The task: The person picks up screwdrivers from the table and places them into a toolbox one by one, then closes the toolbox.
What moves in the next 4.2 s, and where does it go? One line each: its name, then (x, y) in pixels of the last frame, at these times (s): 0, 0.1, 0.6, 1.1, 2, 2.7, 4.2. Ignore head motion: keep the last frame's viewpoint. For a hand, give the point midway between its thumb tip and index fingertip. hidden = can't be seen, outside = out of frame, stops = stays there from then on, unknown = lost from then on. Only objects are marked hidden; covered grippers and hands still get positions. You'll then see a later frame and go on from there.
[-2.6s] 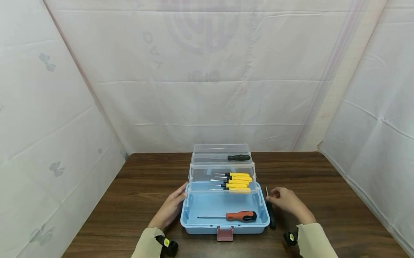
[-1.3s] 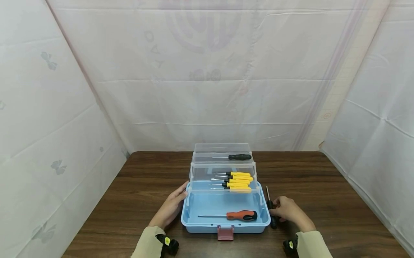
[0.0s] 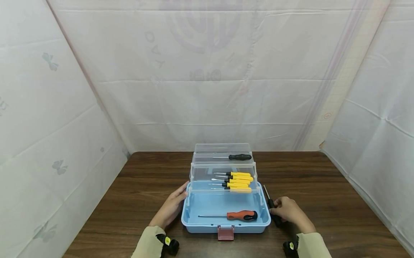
black-handled screwdriver: (272, 206) (272, 206) (274, 203) (276, 195) (273, 177) (265, 163) (238, 154)
right hand: (269, 211) (269, 210) (271, 205) (272, 198) (270, 181) (262, 167) (240, 157)

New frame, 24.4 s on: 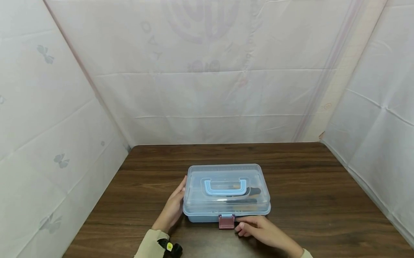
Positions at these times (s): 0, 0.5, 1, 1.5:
right hand: (233, 225) (231, 225) (231, 230) (229, 234)

